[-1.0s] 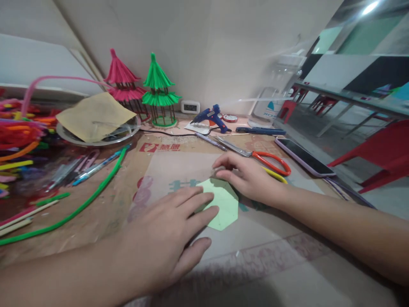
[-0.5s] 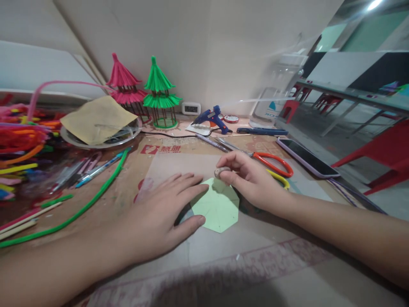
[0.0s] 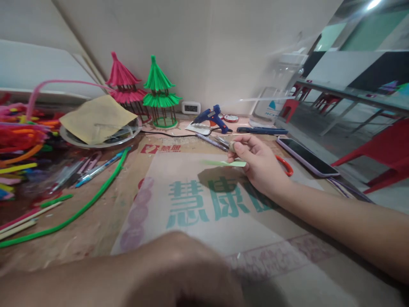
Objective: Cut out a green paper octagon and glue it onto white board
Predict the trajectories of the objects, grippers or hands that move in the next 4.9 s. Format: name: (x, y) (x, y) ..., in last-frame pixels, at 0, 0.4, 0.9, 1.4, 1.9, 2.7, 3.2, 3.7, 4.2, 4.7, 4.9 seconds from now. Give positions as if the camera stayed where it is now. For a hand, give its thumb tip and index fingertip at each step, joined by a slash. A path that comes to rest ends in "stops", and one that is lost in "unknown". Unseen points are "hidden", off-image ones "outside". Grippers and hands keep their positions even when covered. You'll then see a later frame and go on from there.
light green paper octagon: (224, 164) (222, 175) (222, 174) (221, 177) (201, 172) (198, 171) (207, 185) (219, 204) stops
small gray eraser: (233, 148) (229, 149) (229, 148) (228, 148) (208, 146) (204, 146) (216, 159) (214, 196) (213, 192) (213, 185) (215, 171)
left hand: (226, 281)/(234, 255) (215, 264)/(223, 216) (202, 267)/(213, 212) (205, 248)/(213, 205) (204, 251)/(219, 213) (201, 242)/(196, 259) (201, 228)/(204, 194) (209, 257)/(217, 221) (207, 256)/(218, 225) stops
right hand: (233, 142)/(235, 141) (229, 145)/(232, 144) (228, 145)/(231, 144) (227, 147)/(230, 145) (207, 145)/(211, 144) (202, 147)/(207, 143) (216, 162)/(213, 156) (219, 196)/(216, 196) (216, 191)/(215, 193) (217, 184)/(215, 188) (215, 171)/(213, 170)

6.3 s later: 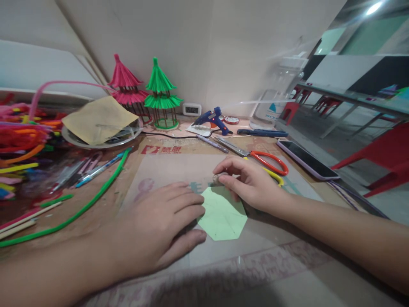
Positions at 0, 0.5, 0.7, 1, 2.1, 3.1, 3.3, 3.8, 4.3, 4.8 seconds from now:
small gray eraser: (217, 178) (222, 205) (213, 200) (219, 204) (209, 191) (208, 190) (208, 195) (215, 175) (216, 183) (216, 183)
left hand: (201, 233)/(205, 216) (207, 260)/(222, 234) (207, 264)/(221, 237) (207, 265)/(222, 236) (205, 257)/(219, 233) (199, 249)/(213, 229) (200, 253)/(211, 231) (201, 241)/(205, 230) (201, 243)/(204, 229) (198, 242)/(205, 228)
right hand: (219, 177)/(215, 175) (224, 203)/(219, 207) (216, 197)/(209, 202) (218, 203)/(214, 206) (215, 191)/(210, 192) (215, 191)/(209, 192) (215, 195)/(208, 196) (217, 177)/(213, 174) (214, 186)/(213, 184) (212, 185)/(213, 182)

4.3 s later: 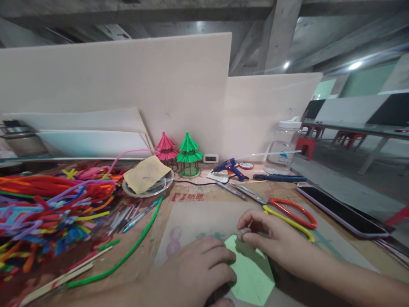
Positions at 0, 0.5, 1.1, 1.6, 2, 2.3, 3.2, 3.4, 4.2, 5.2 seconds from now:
light green paper octagon: (248, 269) (249, 270) (249, 269) (250, 268) (250, 268) (250, 262) (247, 260) (244, 260) (245, 262) (247, 264)
small gray eraser: (243, 234) (244, 233) hidden hidden hidden hidden hidden hidden (248, 226) (239, 247)
left hand: outside/(238, 290) (232, 306)/(238, 289) (229, 298)/(242, 288) (229, 295)/(242, 287) (230, 296)/(243, 288) (229, 294)/(248, 281) (229, 297)/(243, 282) (231, 295)/(245, 281) (233, 295)/(242, 285) (235, 296)/(249, 284)
right hand: (242, 238)/(240, 234) (240, 236)/(240, 232) (249, 226)/(252, 229) (251, 280)/(253, 241) (249, 256)/(254, 244) (251, 230)/(257, 242) (252, 235)/(268, 249) (250, 235)/(266, 247) (248, 237)/(239, 218) (244, 243)/(239, 246)

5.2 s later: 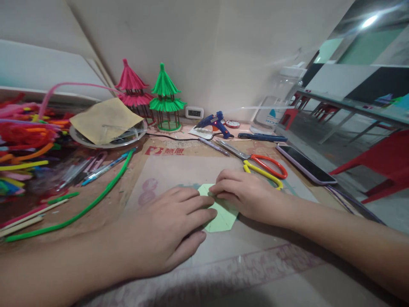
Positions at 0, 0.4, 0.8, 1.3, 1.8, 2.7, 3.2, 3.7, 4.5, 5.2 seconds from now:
small gray eraser: (213, 195) (214, 193) (218, 181) hidden hidden hidden (219, 180) (221, 176) (226, 170) hidden
left hand: (204, 233)/(218, 223) (203, 232)/(218, 222) (202, 231)/(219, 220) (203, 232)/(218, 221) (203, 231)/(217, 222) (203, 232)/(216, 221) (200, 236)/(218, 222) (202, 236)/(218, 225) (203, 233)/(210, 233) (203, 232)/(211, 230)
right hand: (217, 191)/(212, 195) (219, 189)/(212, 194) (223, 177)/(215, 180) (223, 185)/(213, 185) (223, 182)/(213, 184) (220, 188)/(213, 188) (225, 180)/(215, 181) (221, 187)/(213, 189) (229, 171)/(220, 168) (215, 203)/(207, 208)

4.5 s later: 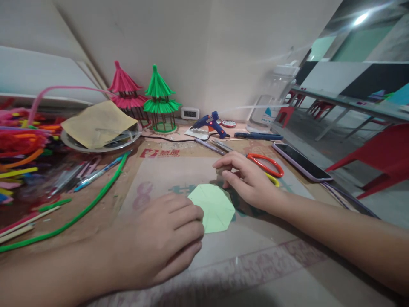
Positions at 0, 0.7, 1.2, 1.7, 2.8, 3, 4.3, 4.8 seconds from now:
light green paper octagon: (212, 207) (212, 219) (212, 219) (212, 218) (212, 215) (213, 216) (211, 213) (209, 214)
small gray eraser: (222, 171) hidden hidden hidden hidden (206, 194) (220, 169) (219, 177)
left hand: (199, 237)/(206, 236) (199, 236)/(208, 233) (199, 236)/(208, 233) (199, 235)/(207, 233) (200, 234)/(209, 230) (200, 235)/(210, 230) (199, 233)/(199, 234) (198, 221)/(202, 195)
right hand: (225, 172)/(216, 170) (211, 205)/(203, 210) (210, 200)/(205, 205) (212, 201)/(206, 205) (211, 187)/(205, 192) (211, 187)/(205, 191) (224, 169)/(216, 168) (221, 177)/(215, 176)

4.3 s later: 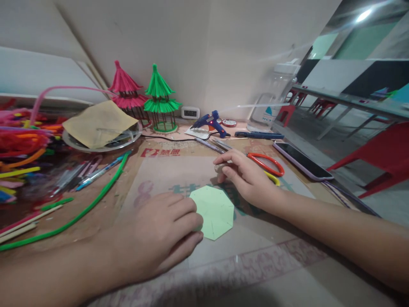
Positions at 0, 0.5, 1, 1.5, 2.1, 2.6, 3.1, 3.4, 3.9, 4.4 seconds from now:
light green paper octagon: (212, 211) (210, 212) (210, 213) (210, 213) (211, 212) (213, 213) (204, 203) (205, 204) stops
small gray eraser: (220, 168) (219, 176) (217, 178) (215, 177) (216, 176) (217, 173) (218, 171) (209, 193) (205, 195) (201, 197)
left hand: (199, 232)/(199, 232) (198, 219)/(202, 194) (197, 216)/(201, 186) (203, 226)/(210, 192) (203, 227)/(205, 193) (214, 236)/(215, 217) (196, 224)/(202, 229) (198, 227)/(203, 230) (197, 230)/(202, 233) (192, 229)/(205, 228)
right hand: (225, 168)/(216, 167) (221, 176)/(215, 175) (220, 177)/(213, 174) (219, 176)/(211, 174) (219, 175)/(213, 172) (220, 171)/(215, 169) (220, 171)/(214, 167) (213, 192)/(207, 194) (205, 191)/(201, 198) (207, 197)/(201, 199)

